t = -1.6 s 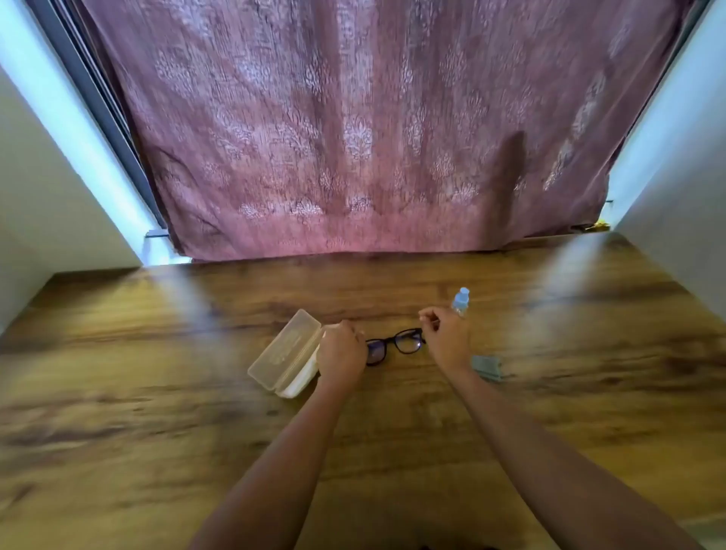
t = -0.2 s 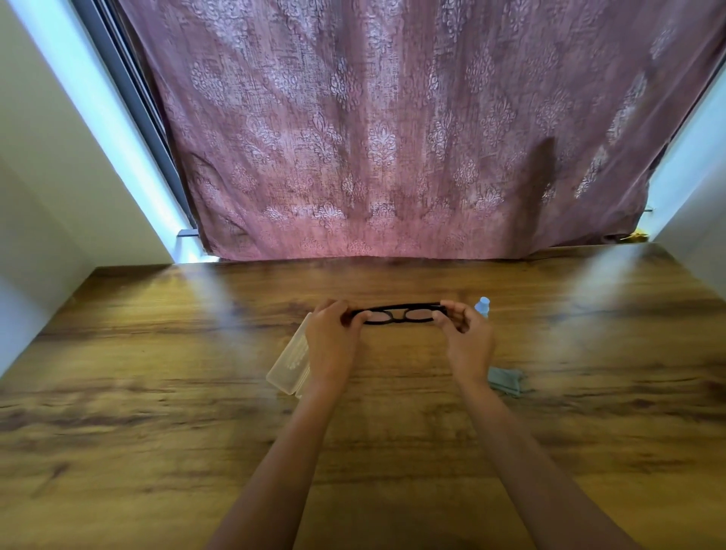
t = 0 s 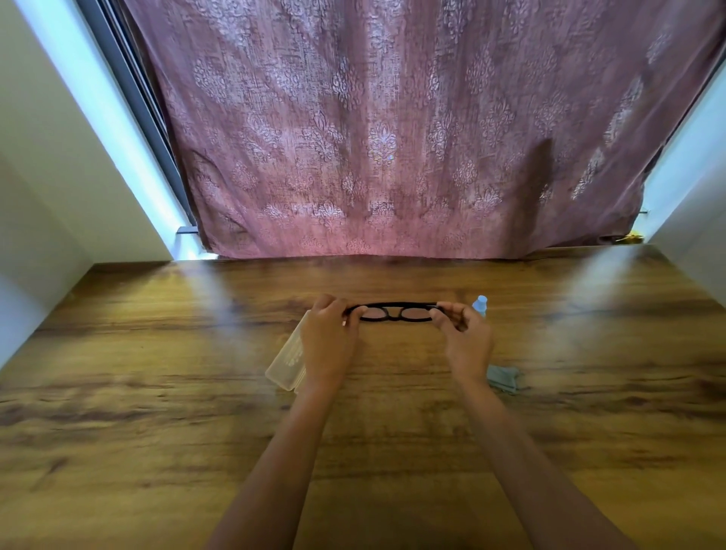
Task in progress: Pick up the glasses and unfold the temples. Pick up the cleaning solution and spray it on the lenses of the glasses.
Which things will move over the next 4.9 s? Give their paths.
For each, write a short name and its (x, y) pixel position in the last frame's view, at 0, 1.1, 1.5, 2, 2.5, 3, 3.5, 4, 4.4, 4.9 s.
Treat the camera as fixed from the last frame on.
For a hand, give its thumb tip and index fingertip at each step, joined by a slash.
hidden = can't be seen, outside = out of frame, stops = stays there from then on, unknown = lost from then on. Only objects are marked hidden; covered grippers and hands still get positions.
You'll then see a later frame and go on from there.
black-framed glasses: (394, 312) (400, 318) (400, 323) (425, 326) (418, 297) (421, 282) (422, 279) (411, 276) (403, 290) (400, 298)
small clear spray bottle with blue top: (480, 307) (480, 307) (480, 307) (480, 307) (480, 307) (480, 307) (487, 304) (465, 311) (399, 343) (369, 369)
left hand: (363, 306)/(357, 306) (354, 296)/(353, 304) (355, 303)/(346, 296) (392, 336)/(379, 330) (381, 306)/(379, 313) (391, 286)/(385, 297) (392, 283)/(384, 295) (371, 278)/(373, 296) (363, 288)/(367, 307) (355, 298)/(361, 320)
right hand: (434, 308)/(439, 301) (441, 303)/(440, 306) (449, 298)/(445, 305) (454, 302)/(460, 307) (472, 286)/(472, 288) (469, 315)/(486, 296) (472, 315)/(484, 301) (465, 288)/(440, 304) (393, 313)/(406, 271) (384, 335)/(386, 291)

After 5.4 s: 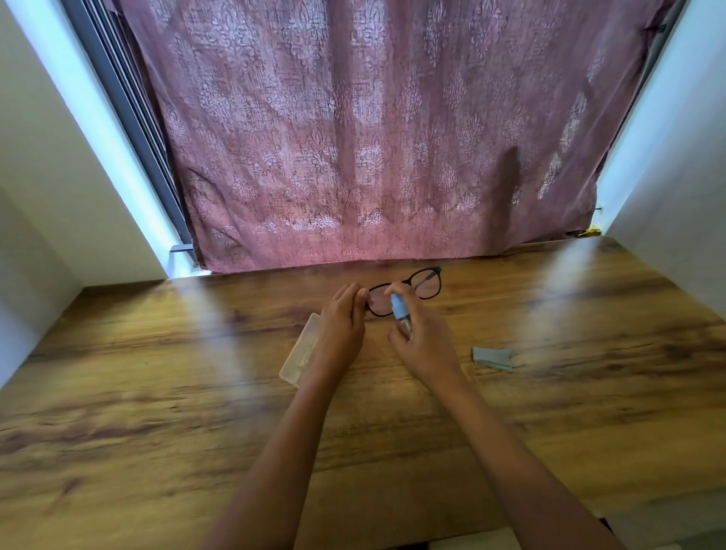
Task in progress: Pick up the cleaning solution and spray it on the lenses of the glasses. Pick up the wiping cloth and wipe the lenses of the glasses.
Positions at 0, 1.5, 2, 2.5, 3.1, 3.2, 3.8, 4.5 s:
black-framed glasses: (405, 285) (411, 282) (420, 273) (423, 272) (434, 276) (438, 280) (442, 293) (437, 288)
small clear spray bottle with blue top: (403, 318) (469, 292) (498, 272) (495, 283) (501, 293) stops
grey-green wiping cloth: (492, 358) (492, 358) (492, 358) (492, 358) (492, 358) (492, 358) (493, 350) (480, 285)
left hand: (361, 287)/(367, 307) (366, 285)/(379, 303) (381, 277)/(387, 296) (387, 275)/(393, 292) (397, 280)/(403, 296) (400, 284)/(408, 299) (404, 294)/(410, 313) (400, 288)/(403, 312)
right hand: (392, 322)/(386, 286) (454, 290)/(450, 257) (465, 292)/(474, 282) (468, 304)/(479, 296) (478, 317)/(496, 302) (482, 326)/(494, 314) (483, 358)/(484, 343) (449, 290)/(455, 283)

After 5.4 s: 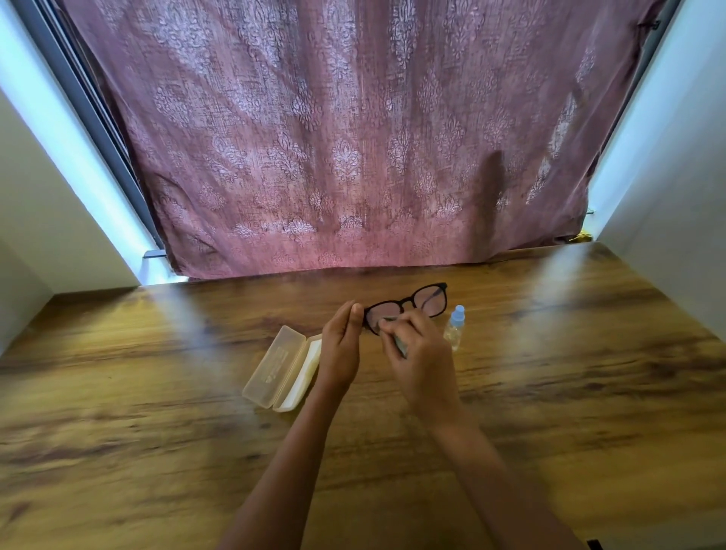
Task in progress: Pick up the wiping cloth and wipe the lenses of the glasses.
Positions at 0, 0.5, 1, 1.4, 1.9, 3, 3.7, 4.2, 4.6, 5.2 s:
black-framed glasses: (406, 303) (406, 302) (403, 299) (399, 300) (400, 296) (396, 298) (396, 296) (394, 293) (390, 291) (388, 289)
grey-green wiping cloth: (398, 340) (402, 331) (404, 319) (396, 323) (399, 317) (373, 322) (397, 303) (395, 299) (402, 302) (384, 317)
left hand: (358, 305)/(367, 326) (363, 299)/(368, 322) (359, 296)/(363, 320) (354, 298)/(358, 318) (353, 295)/(362, 316) (347, 296)/(355, 319) (351, 294)/(358, 316) (346, 291)/(358, 310) (343, 289)/(355, 310) (339, 286)/(351, 310)
right hand: (381, 333)/(383, 323) (392, 325)/(394, 320) (393, 311)/(395, 304) (385, 317)/(387, 306) (389, 309)/(391, 298) (366, 340)/(363, 316) (383, 318)/(384, 292) (381, 309)/(380, 286) (386, 307)/(385, 287) (370, 324)/(366, 303)

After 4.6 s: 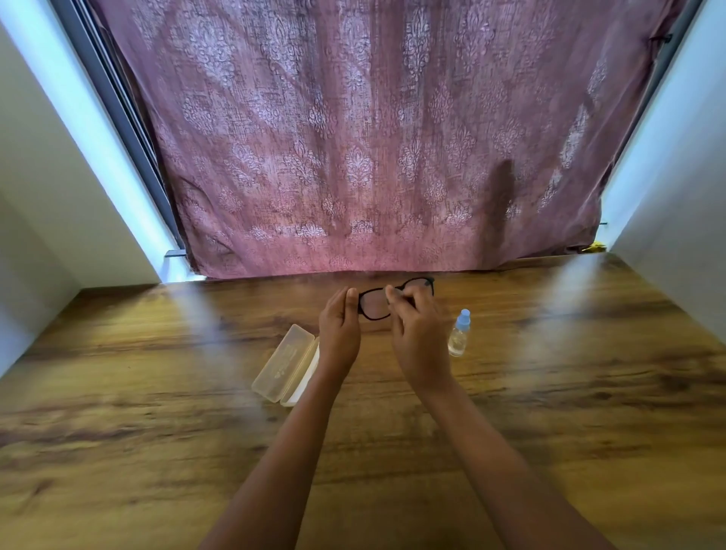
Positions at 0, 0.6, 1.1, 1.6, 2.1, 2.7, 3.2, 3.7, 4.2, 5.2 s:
grey-green wiping cloth: (404, 298) (386, 311) (387, 312) (401, 301) (397, 296) (381, 307) (422, 296) (418, 295) (421, 308) (422, 301)
left hand: (351, 289)/(362, 309) (347, 285)/(358, 308) (348, 289)/(358, 310) (350, 291)/(359, 313) (353, 289)/(362, 308) (349, 286)/(359, 305) (351, 284)/(362, 305) (345, 286)/(358, 307) (341, 289)/(356, 306) (333, 287)/(345, 305)
right hand: (392, 307)/(391, 288) (375, 322)/(372, 302) (378, 327)/(376, 307) (390, 317)/(389, 296) (384, 307)/(383, 289) (373, 320)/(368, 300) (414, 302)/(414, 286) (407, 316)/(405, 293) (411, 330)/(407, 303) (415, 323)/(413, 298)

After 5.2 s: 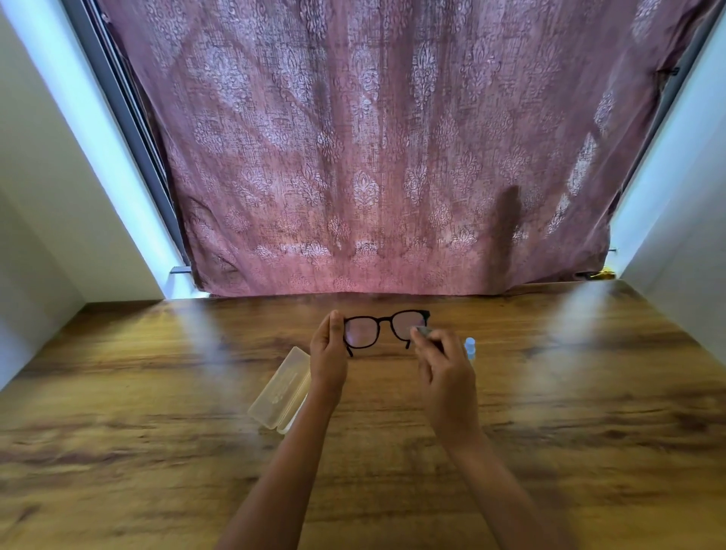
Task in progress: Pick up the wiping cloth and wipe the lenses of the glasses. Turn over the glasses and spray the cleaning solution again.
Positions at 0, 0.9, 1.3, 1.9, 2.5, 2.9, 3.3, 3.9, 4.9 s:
black-framed glasses: (386, 322) (385, 325) (383, 325) (383, 326) (384, 324) (378, 323) (360, 326) (346, 325) (358, 321)
grey-green wiping cloth: (425, 332) (423, 333) (418, 336) (434, 326) (406, 333) (411, 329) (452, 398) (451, 422) (451, 422)
left hand: (334, 312)/(346, 332) (334, 313)/(345, 334) (332, 312)/(343, 334) (331, 314)/(345, 333) (334, 311)/(345, 333) (329, 311)/(339, 333) (315, 322)/(326, 341) (312, 320)/(325, 337) (357, 312)/(359, 297)
right hand: (418, 353)/(416, 327) (417, 355)/(414, 326) (410, 356)/(407, 329) (431, 346)/(427, 318) (401, 349)/(398, 323) (407, 343)/(402, 319) (449, 406)/(447, 390) (446, 343)/(429, 328) (434, 332)/(422, 318)

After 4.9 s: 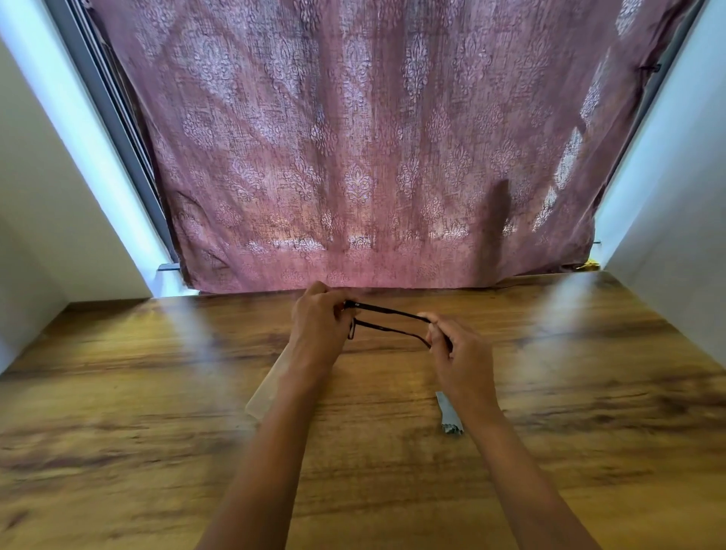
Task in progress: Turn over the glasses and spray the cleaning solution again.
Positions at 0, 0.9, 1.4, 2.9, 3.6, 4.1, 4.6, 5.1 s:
black-framed glasses: (356, 314) (353, 314) (360, 309) (395, 316) (395, 315) (396, 315) (394, 320) (405, 314)
small clear spray bottle with blue top: hidden (459, 350) (455, 349) (386, 352) (425, 333) (431, 339) (457, 352) (484, 353)
left hand: (355, 306)/(356, 291) (324, 310)/(324, 295) (331, 305)/(330, 293) (360, 320)/(361, 313) (361, 320)/(357, 323) (363, 317)/(358, 317) (360, 319)/(357, 320) (373, 314)/(368, 317)
right hand: (432, 323)/(420, 310) (455, 352)/(471, 333) (452, 355)/(465, 340) (370, 350)/(366, 322) (408, 330)/(409, 307) (414, 335)/(413, 312) (447, 354)/(438, 320) (465, 356)/(475, 343)

